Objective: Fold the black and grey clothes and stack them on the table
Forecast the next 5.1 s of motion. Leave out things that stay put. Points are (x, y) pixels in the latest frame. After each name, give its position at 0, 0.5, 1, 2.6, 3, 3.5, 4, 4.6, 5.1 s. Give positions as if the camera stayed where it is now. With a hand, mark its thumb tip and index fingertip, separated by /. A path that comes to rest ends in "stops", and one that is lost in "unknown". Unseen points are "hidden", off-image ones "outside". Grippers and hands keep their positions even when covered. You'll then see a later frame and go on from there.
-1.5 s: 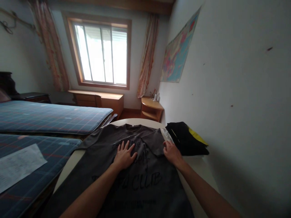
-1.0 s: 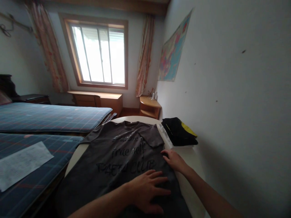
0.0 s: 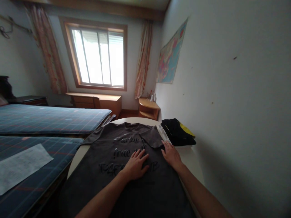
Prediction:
left hand: (148, 169)/(150, 156) (143, 159)/(145, 153) (142, 159)/(144, 151) stops
right hand: (163, 151)/(162, 143) (149, 144)/(152, 139) (146, 137)/(150, 132) unknown

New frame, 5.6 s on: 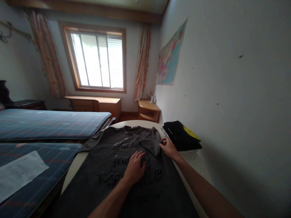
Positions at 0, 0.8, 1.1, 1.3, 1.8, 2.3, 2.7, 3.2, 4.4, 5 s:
dark grey T-shirt with black lettering: (129, 168) (123, 170) (123, 170) (122, 170) (123, 166) (122, 165) (122, 166) (123, 165) (124, 165) (134, 154)
left hand: (143, 163)/(145, 154) (141, 154)/(143, 151) (142, 160)/(142, 153) (135, 158)/(138, 150) (140, 160)/(139, 152) (140, 161)/(140, 152) (138, 160)/(136, 152) (138, 162)/(137, 152) (139, 160)/(138, 151) (149, 150)/(149, 143)
right hand: (160, 144)/(161, 140) (152, 187)/(150, 178) (151, 213)/(145, 191) (142, 204)/(138, 201) (146, 134)/(145, 134) (140, 132)/(142, 131) (138, 130)/(138, 128) (144, 128)/(143, 127) (146, 141)/(145, 137) (156, 136)/(155, 133)

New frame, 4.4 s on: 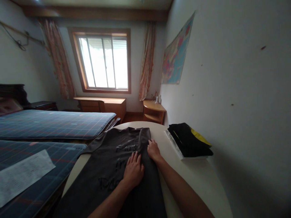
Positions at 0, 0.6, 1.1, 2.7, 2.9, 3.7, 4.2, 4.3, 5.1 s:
dark grey T-shirt with black lettering: (126, 170) (137, 158) (138, 160) (137, 166) (137, 166) (136, 168) (139, 170) (139, 173) (142, 179)
left hand: (142, 165)/(141, 154) (153, 154)/(152, 146) (134, 159)/(130, 149) (148, 191)/(151, 176) (148, 193)/(151, 177) (151, 212)/(158, 188) outside/(164, 194) outside/(167, 198) (144, 174)/(147, 163)
right hand: (149, 145)/(149, 140) (160, 139)/(160, 135) (150, 152)/(154, 146) (181, 202)/(177, 184) unknown

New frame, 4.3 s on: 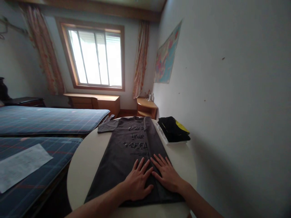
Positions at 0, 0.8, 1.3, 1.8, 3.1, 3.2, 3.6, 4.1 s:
dark grey T-shirt with black lettering: (133, 153) (135, 159) (137, 157) (136, 155) (137, 154) (137, 154) (136, 152) (135, 151)
left hand: (153, 189)/(154, 168) (137, 154)/(140, 147) (135, 153)/(135, 145) (104, 134)/(100, 133) (123, 137)/(125, 134) (120, 137)/(121, 134) (116, 136)/(118, 135) (113, 135)/(114, 134)
right hand: (152, 172)/(150, 159) (148, 144)/(150, 139) (146, 147)/(150, 140) (147, 146)/(150, 140) (146, 141)/(148, 137) (144, 138)/(144, 134) (130, 133)/(128, 132) (127, 129)/(127, 129)

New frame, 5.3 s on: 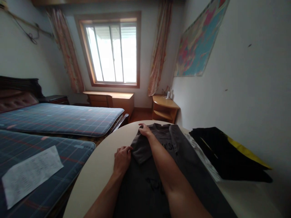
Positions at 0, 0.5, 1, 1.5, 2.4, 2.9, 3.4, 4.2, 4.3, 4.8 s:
dark grey T-shirt with black lettering: (158, 179) (158, 177) (159, 178) (159, 178) (159, 180) (160, 181) (178, 191) (177, 188) stops
left hand: (129, 150)/(132, 150) (129, 149)/(130, 148) (130, 151)/(130, 149) (130, 151)/(130, 148) (132, 152)/(131, 150) (135, 160)/(134, 154) (170, 195)/(170, 171) (166, 198)/(174, 179) (168, 199)/(173, 179) (170, 203)/(167, 173)
right hand: (140, 129)/(139, 124) (138, 131)/(136, 126) (134, 132)/(136, 129) (132, 132)/(135, 129) (130, 142)/(136, 136) (136, 142)/(136, 137) unknown

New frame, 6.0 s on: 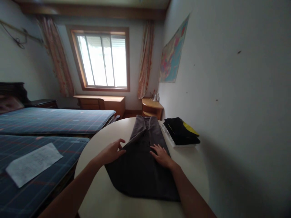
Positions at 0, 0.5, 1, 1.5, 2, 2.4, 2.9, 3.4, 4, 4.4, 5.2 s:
dark grey T-shirt with black lettering: (145, 153) (148, 152) (149, 152) (149, 153) (149, 152) (148, 151) (148, 151) (149, 151) (150, 152) (150, 154) (150, 154)
left hand: (125, 151)/(126, 145) (136, 176)/(147, 176) (147, 175)/(152, 177) (146, 182)/(152, 187) (147, 186)/(153, 188) (148, 186)/(153, 188) (151, 189)/(159, 178) (145, 173)/(151, 161) (135, 163)/(138, 154) (134, 192)/(144, 175) (134, 192)/(139, 192)
right hand: (150, 153)/(150, 147) (153, 155)/(152, 150) (154, 155)/(152, 150) (154, 155)/(152, 150) (151, 147)/(150, 145) (144, 135)/(144, 132) (145, 137)/(145, 133) (146, 151)/(145, 144) (140, 209)/(133, 180) (158, 206)/(149, 182) (158, 199)/(150, 192)

